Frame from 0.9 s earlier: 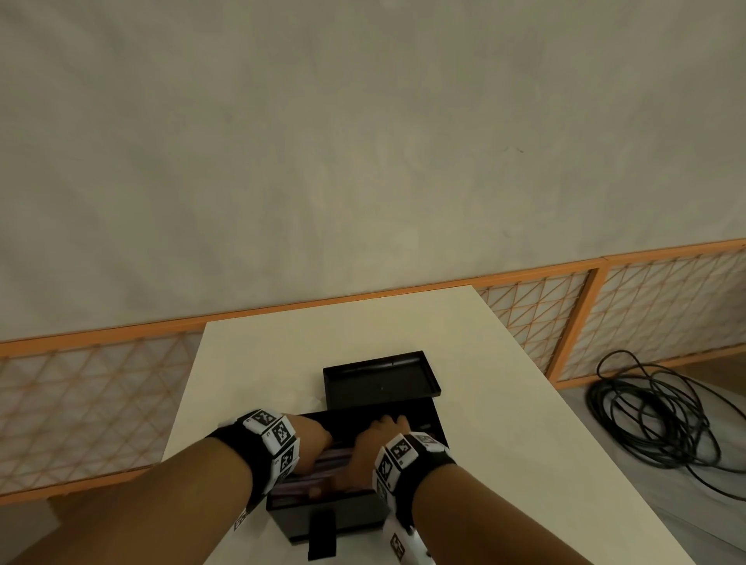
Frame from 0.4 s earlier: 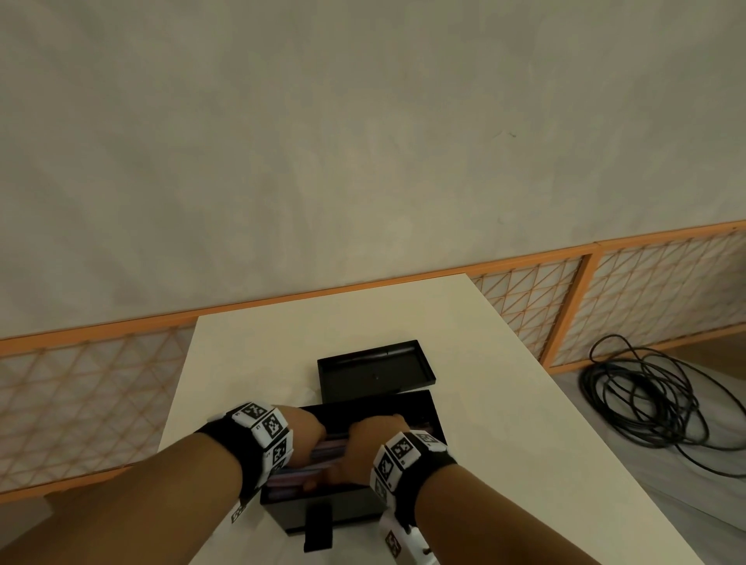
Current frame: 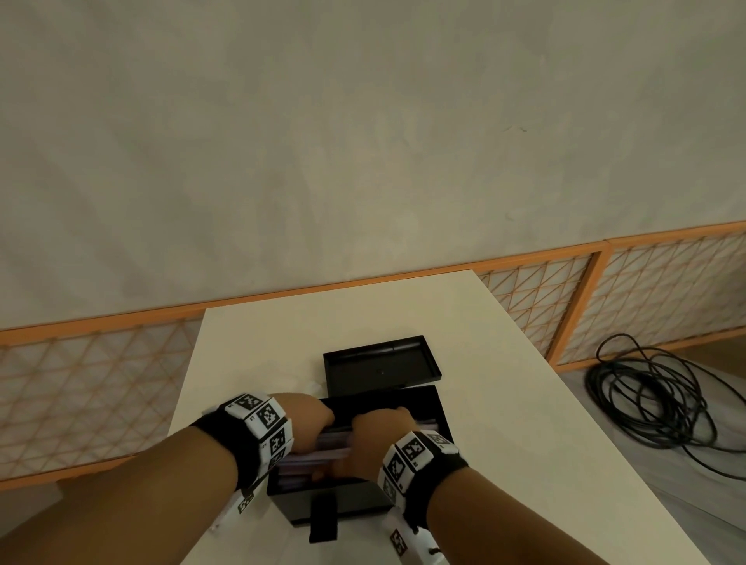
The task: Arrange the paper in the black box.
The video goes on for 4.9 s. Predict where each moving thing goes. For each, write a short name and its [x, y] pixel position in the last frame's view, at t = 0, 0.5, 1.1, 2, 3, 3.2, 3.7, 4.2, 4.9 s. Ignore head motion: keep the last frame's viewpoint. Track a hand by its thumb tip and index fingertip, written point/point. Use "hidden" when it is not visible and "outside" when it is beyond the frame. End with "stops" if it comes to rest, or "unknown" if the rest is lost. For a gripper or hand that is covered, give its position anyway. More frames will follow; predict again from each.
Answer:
black box: [353, 461] [353, 461] [353, 461] [353, 461] [353, 461] [353, 461] [351, 441] [350, 439] [363, 449]
bundle of pink and purple paper: [335, 450] [336, 448] [340, 446] [343, 456] [349, 444] [353, 439] [350, 428] [342, 429] [354, 436]
left hand: [314, 432]/[313, 435] [315, 433]/[316, 428] [319, 443]/[329, 433] [323, 447]/[320, 443] [330, 446]/[335, 420] [310, 419]/[318, 405] [259, 449]/[262, 464] [256, 471]/[262, 474] [278, 446]/[276, 466]
right hand: [324, 470]/[358, 437] [316, 467]/[362, 430] [325, 471]/[361, 438] [329, 430]/[380, 400] [376, 420]/[376, 409] [394, 387]/[391, 387] [432, 391]/[433, 412] [418, 380]/[406, 387] [438, 413]/[432, 421]

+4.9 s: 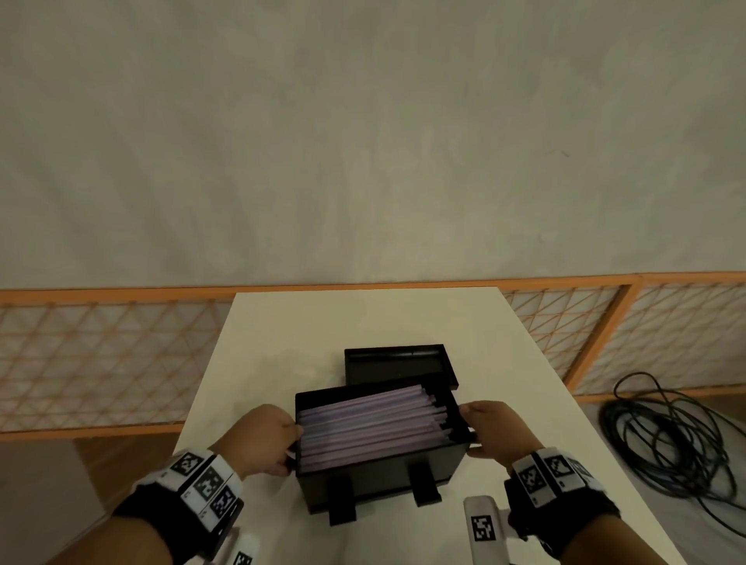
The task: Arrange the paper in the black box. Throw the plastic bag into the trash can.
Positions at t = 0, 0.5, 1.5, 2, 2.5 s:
black box: [380, 443] [379, 444] [380, 436] [391, 426] [391, 426]
bundle of pink and purple paper: [374, 428] [377, 428] [374, 416] [387, 413] [387, 413]
clear plastic bag: [283, 381] [283, 381] [283, 381] [283, 381] [261, 470]
left hand: [301, 427]/[298, 446] [328, 430]/[315, 434] [332, 418]/[337, 410] [271, 447]/[276, 397] [256, 504]/[251, 492]
right hand: [457, 418]/[449, 426] [410, 375]/[427, 403] [403, 433]/[415, 425] [442, 464]/[446, 455] [428, 503]/[437, 483]

